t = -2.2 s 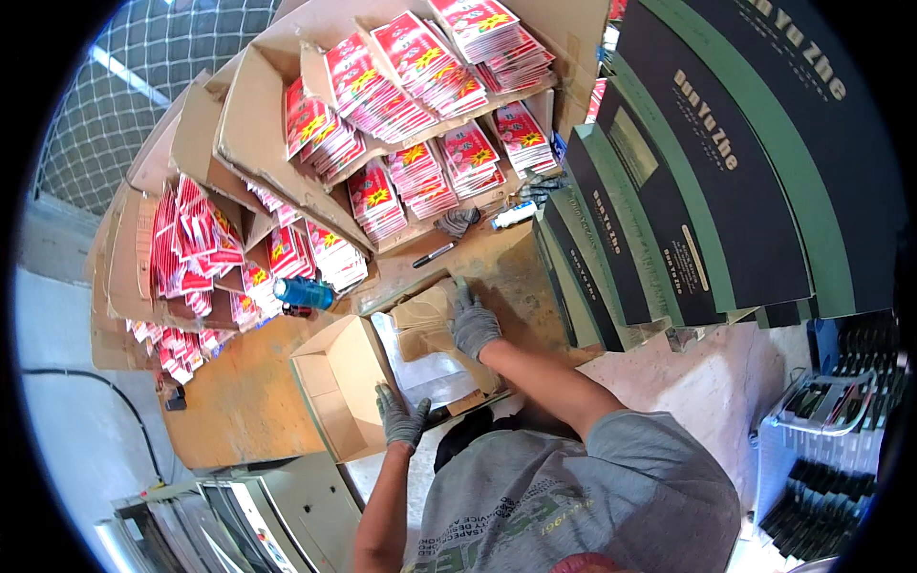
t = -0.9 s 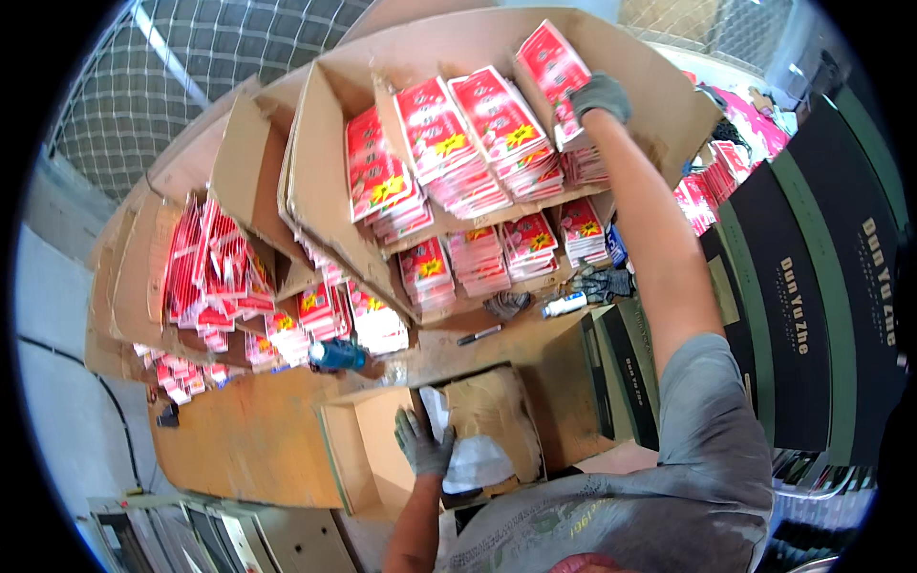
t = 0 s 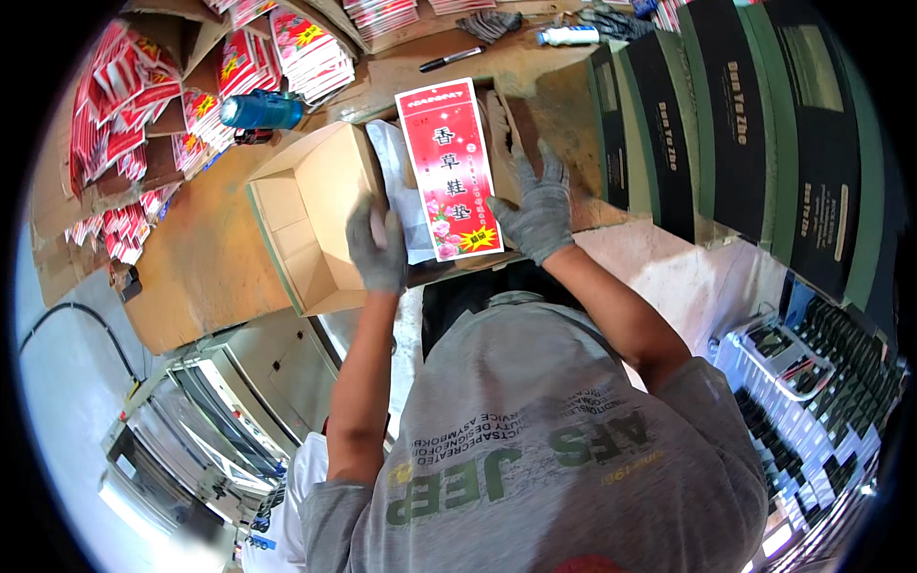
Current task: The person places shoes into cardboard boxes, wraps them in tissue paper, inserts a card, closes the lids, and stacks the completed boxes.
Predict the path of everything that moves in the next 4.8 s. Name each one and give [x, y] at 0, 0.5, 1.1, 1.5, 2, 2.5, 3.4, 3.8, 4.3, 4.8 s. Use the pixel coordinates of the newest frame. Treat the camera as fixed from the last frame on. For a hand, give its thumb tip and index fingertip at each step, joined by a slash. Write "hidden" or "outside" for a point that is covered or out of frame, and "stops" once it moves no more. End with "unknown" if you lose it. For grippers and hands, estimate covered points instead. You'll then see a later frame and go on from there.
green cardboard shoebox: [390, 198] [372, 214] [439, 189] [431, 195] [439, 181] [441, 186] [428, 191] [424, 187] [444, 191] [442, 194]
small red and black tool: [254, 136] [254, 136] [254, 136] [254, 136] [254, 136] [248, 138] [419, 146] [328, 204] [269, 147] [274, 153]
left hand: [396, 219]/[372, 207] [380, 297]/[369, 281] [421, 271]/[384, 256] [489, 271]/[488, 260] [392, 215]/[389, 223] [269, 127]/[250, 127] [396, 214]/[445, 225] [374, 202]/[366, 195] [293, 139]/[269, 133] [291, 157]/[269, 152]
right hand: [495, 202]/[516, 148] [488, 218]/[480, 161] [501, 181]/[506, 153] [445, 143]/[441, 121] [507, 192]/[534, 158] [513, 210]/[537, 184] [426, 158]/[453, 130] [473, 230]/[489, 192] [526, 189]/[534, 195] [529, 188]/[539, 196]

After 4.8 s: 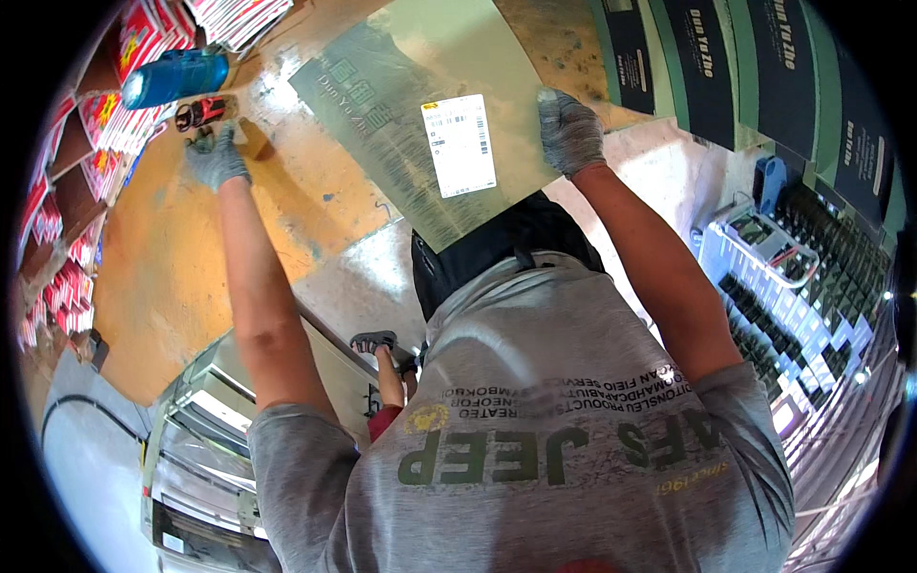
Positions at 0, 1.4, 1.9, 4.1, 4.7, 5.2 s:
green cardboard shoebox: [430, 115] [451, 123] [446, 121] [443, 120] [379, 142] [314, 203]
left hand: [226, 120]/[196, 125] [330, 206]/[390, 161] [336, 208]/[388, 162] [395, 217]/[398, 177] [338, 297]/[345, 252] [370, 309]/[363, 260]
right hand: [542, 94]/[547, 104] [603, 49]/[535, 81] [595, 51]/[535, 78] [564, 160]/[528, 116] [499, 155]/[465, 141] [464, 247]/[432, 226]

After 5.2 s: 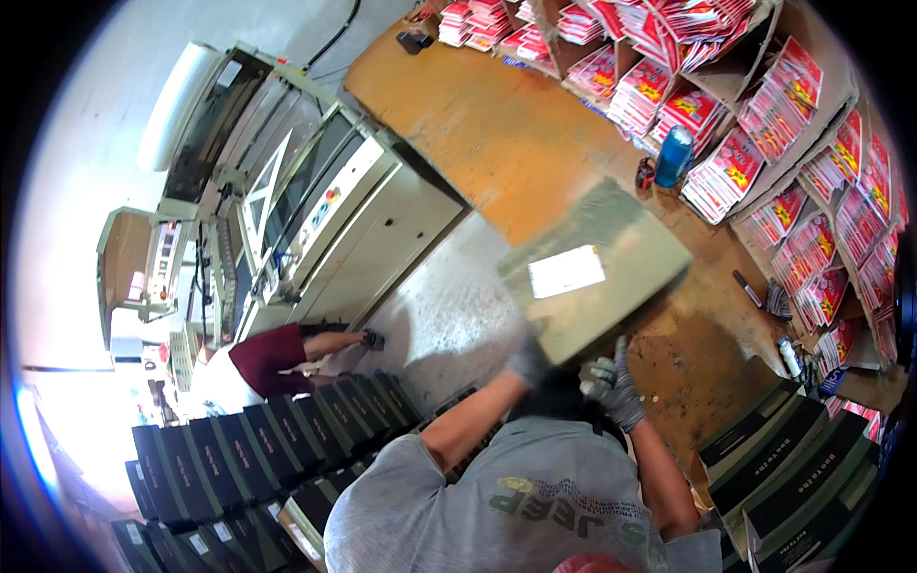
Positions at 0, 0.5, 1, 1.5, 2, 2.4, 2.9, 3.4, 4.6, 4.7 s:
green cardboard shoebox: [593, 269] [454, 109] [452, 97] hidden hidden hidden hidden [459, 102] stops
left hand: [542, 322]/[561, 312] [439, 152]/[412, 158] [469, 108]/[466, 106] [606, 183]/[612, 168] unknown
right hand: [591, 381]/[599, 356] [671, 406]/[681, 396] [649, 448]/[664, 446] outside unknown

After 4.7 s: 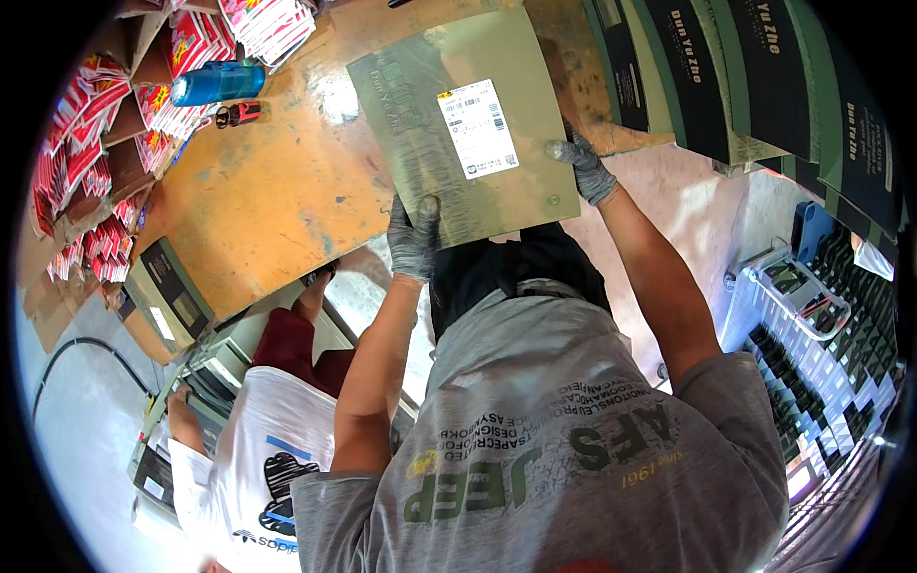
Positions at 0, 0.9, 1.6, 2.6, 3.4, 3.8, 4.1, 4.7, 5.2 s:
green cardboard shoebox: [463, 126] [467, 126] [480, 201] [379, 163] [392, 152] stops
gray sneaker: hidden hidden hidden [447, 105] [483, 76] [579, 87] [559, 80] [581, 96] [581, 96]
white tissue paper: hidden hidden hidden [426, 140] [448, 166] [461, 121] [437, 119] [309, 217] [308, 226]
left hand: [432, 201]/[419, 181] [412, 205]/[403, 188] [394, 293]/[428, 275] [286, 212]/[249, 206] [445, 142]/[395, 95] [473, 138]/[412, 95] [453, 133]/[446, 90] [214, 300]/[211, 290] [343, 192]/[314, 180]
right hand: [551, 149]/[538, 113] [550, 150]/[535, 107] [554, 85]/[514, 78] [519, 107]/[536, 74] [554, 80]/[538, 57] [569, 130]/[586, 113] [545, 140]/[557, 133] [488, 168]/[486, 139] [450, 143]/[435, 128]

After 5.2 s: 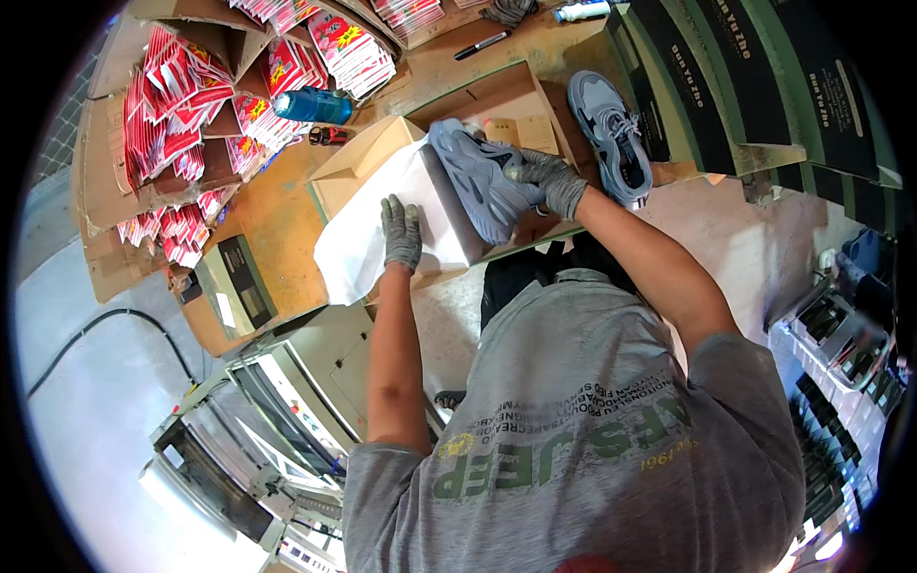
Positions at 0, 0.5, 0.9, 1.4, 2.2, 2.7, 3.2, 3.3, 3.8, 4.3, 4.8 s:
gray sneaker: [610, 136] [610, 136] [610, 136] [610, 136] [610, 136] [610, 136] [610, 136] [610, 136] [610, 132] [610, 122] [594, 123]
gray sneaker: [484, 178] [451, 166] [488, 155] [511, 165] [573, 108] [685, 24] [706, 55] [686, 64] [499, 156] [503, 177] [494, 183]
left hand: [416, 209]/[392, 197] [422, 165]/[422, 154] [467, 178]/[443, 144] [476, 182]/[455, 150] [579, 188]/[514, 88] [634, 158]/outside [655, 104]/[630, 20] [650, 108]/[621, 37] [474, 176]/[482, 151] [482, 184]/[501, 175] [475, 192]/[487, 180]
right hand: [508, 172]/[497, 161] [521, 221]/[509, 197] [556, 188]/[547, 200] [575, 184]/[572, 190] [610, 168]/[597, 142] [689, 188]/[684, 69] [656, 153]/[677, 90] [654, 127]/[672, 90] [642, 172]/[638, 157] [591, 90]/[594, 80] [601, 134]/[592, 134]

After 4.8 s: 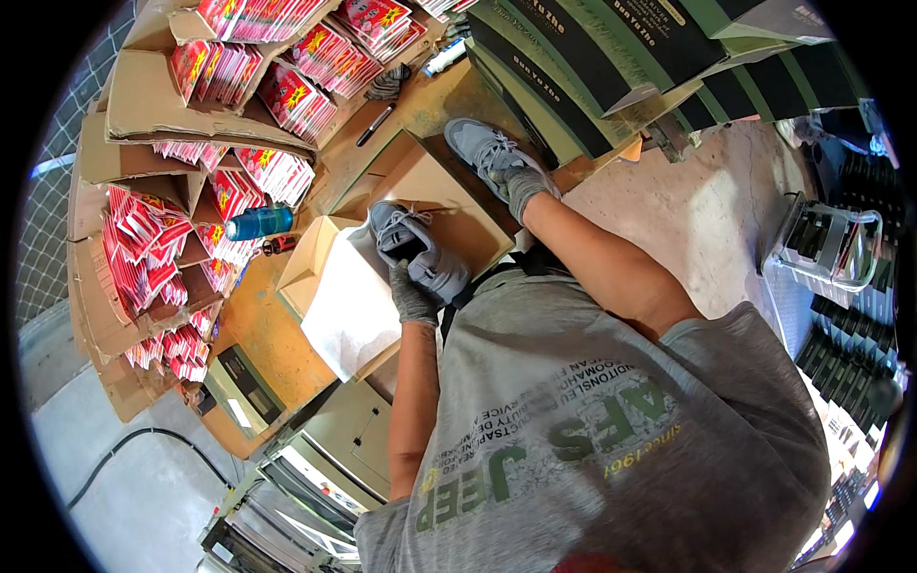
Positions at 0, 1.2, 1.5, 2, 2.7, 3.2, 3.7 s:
gray sneaker: [490, 158] [444, 146] [347, 84] outside outside [478, 159] [345, 204]
gray sneaker: [415, 249] [381, 216] [306, 148] [231, 38] [346, 60] [386, 239] hidden
white tissue paper: [354, 305] [354, 305] [354, 305] [354, 305] [354, 305] [354, 305] [342, 280]
left hand: [404, 262]/[414, 247] [389, 267]/[377, 232] [333, 223]/[295, 170] [266, 183]/[205, 81] [367, 151]/[302, 82] [448, 266]/[399, 252] [417, 257]/[405, 255]
right hand: [494, 166]/[489, 169] [495, 183]/[477, 134] [472, 133]/[434, 51] [489, 150]/outside [537, 92]/outside [523, 222]/[540, 149] [413, 216]/[387, 167]

